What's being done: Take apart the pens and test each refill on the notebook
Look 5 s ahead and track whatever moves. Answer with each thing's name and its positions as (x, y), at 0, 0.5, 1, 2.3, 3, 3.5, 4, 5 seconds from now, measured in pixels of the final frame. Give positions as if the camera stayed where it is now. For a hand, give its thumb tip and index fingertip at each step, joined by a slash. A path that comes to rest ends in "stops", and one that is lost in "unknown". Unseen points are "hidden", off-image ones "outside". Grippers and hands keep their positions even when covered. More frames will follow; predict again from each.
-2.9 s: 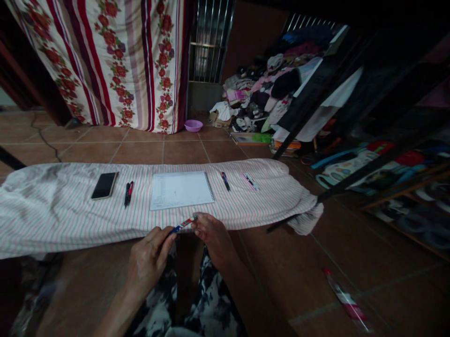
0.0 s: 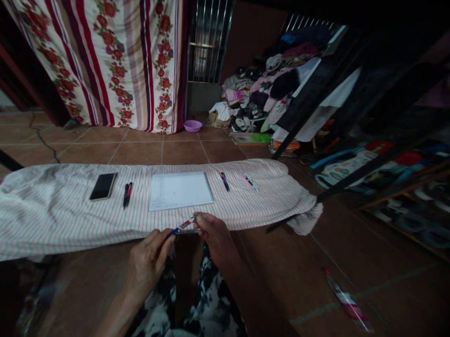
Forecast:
blue pen barrel with red grip: (178, 229) (179, 226) (182, 203) (177, 189) stops
silver pen tip cone: (193, 219) (194, 217) (192, 196) (197, 184) (199, 184) (202, 185) (202, 186) hidden
left hand: (173, 240)/(175, 231) (174, 235)/(176, 227) (177, 208)/(181, 205) (175, 192)/(178, 188) stops
right hand: (197, 215)/(193, 218) (197, 211)/(195, 215) (195, 191)/(193, 196) (197, 181)/(196, 184) (199, 184)/(198, 184) (202, 186)/(200, 185) (200, 187)/(199, 184) (199, 191)/(198, 187)

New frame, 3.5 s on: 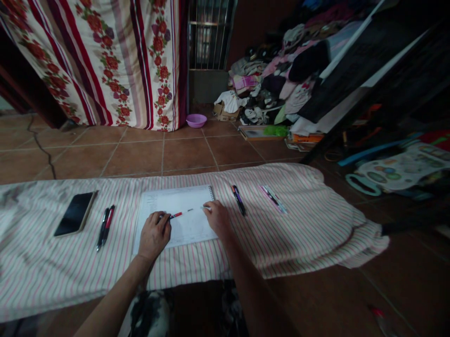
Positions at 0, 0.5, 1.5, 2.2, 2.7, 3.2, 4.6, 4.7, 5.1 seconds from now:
left hand: (168, 223)/(171, 215) (169, 223)/(173, 215) (170, 224)/(172, 215) (170, 224)/(172, 215) (170, 224)/(172, 216) (170, 224)/(172, 215) (185, 216)/(188, 214) stops
right hand: (205, 209)/(203, 208) (203, 211)/(202, 206) (202, 217)/(201, 210) (205, 218)/(203, 215) (207, 207)/(207, 205) (207, 210)/(207, 203) (194, 215)/(192, 212) stops

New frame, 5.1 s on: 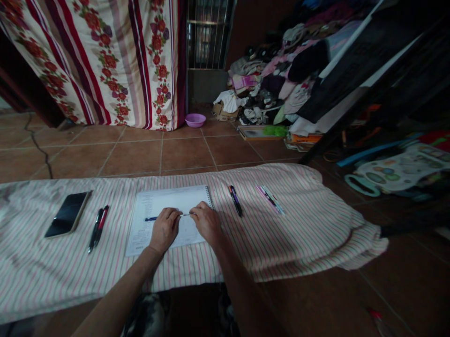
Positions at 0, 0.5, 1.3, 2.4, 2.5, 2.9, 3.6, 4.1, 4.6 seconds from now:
right hand: (192, 215)/(189, 215) (196, 215)/(194, 216) (194, 218)/(193, 216) (204, 210)/(203, 210) (203, 210)/(203, 211) (200, 212)/(198, 212) (204, 207)/(201, 205) (190, 214)/(189, 209) (188, 215)/(188, 216)

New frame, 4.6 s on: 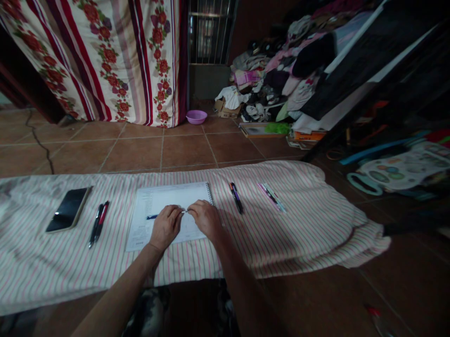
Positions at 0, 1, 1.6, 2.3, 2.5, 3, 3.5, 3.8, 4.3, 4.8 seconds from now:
thin white ink refill: hidden (186, 213) (187, 212) (180, 218) (180, 218) (179, 218) (180, 218) (180, 214) (179, 215) (177, 217)
left hand: (181, 216)/(184, 211) (169, 218)/(171, 213) stops
right hand: (189, 212)/(188, 213) (203, 210)/(201, 211) (204, 212)/(202, 215) (193, 223)/(198, 224) (195, 221)/(198, 224) (186, 227)/(188, 222) (188, 223)/(190, 223) (189, 221)/(190, 221) (186, 222)/(189, 220) (202, 211)/(203, 212)

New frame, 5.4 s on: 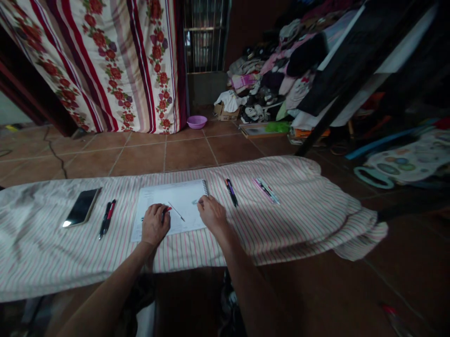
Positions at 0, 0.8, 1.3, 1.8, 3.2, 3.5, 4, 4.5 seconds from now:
blue pen barrel with red grip: (159, 213) (157, 211) (154, 199) (147, 201) (138, 204) (138, 204) (152, 205) (156, 205)
thin white ink refill: (176, 211) (175, 209) (174, 208) (176, 200) (168, 200) (169, 201) (173, 196) (177, 195)
left hand: (169, 213)/(170, 207) (166, 211)/(169, 208) (155, 201)/(158, 197) (149, 201)/(153, 200) (141, 204)/(144, 204) (141, 203)/(144, 202) (156, 203)/(161, 202) (160, 204)/(165, 203)
right hand: (200, 204)/(200, 204) (181, 216)/(184, 216) (181, 213)/(180, 214) (180, 202)/(179, 204) (170, 201)/(172, 200) (173, 197)/(175, 197) (187, 191)/(187, 191) (186, 192)/(186, 193)

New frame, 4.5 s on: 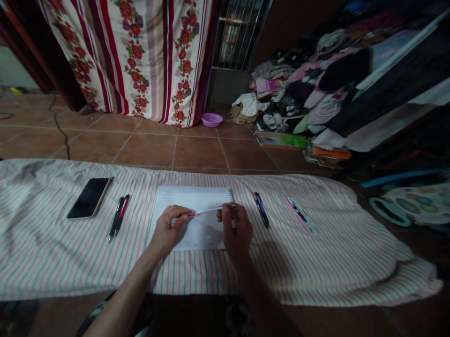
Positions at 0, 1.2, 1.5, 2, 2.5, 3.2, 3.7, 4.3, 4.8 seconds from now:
thin white ink refill: (212, 210) (201, 213) (198, 214) (197, 213) (194, 211) (197, 212) (199, 212) (199, 216) (201, 218)
right hand: (225, 208)/(223, 208) (211, 212)/(208, 211) (205, 214)/(201, 213) (201, 215)/(197, 210) (226, 209)/(224, 204) (226, 218)/(222, 216) (226, 218)/(222, 217) (225, 218)/(222, 218) (217, 217)/(213, 218)

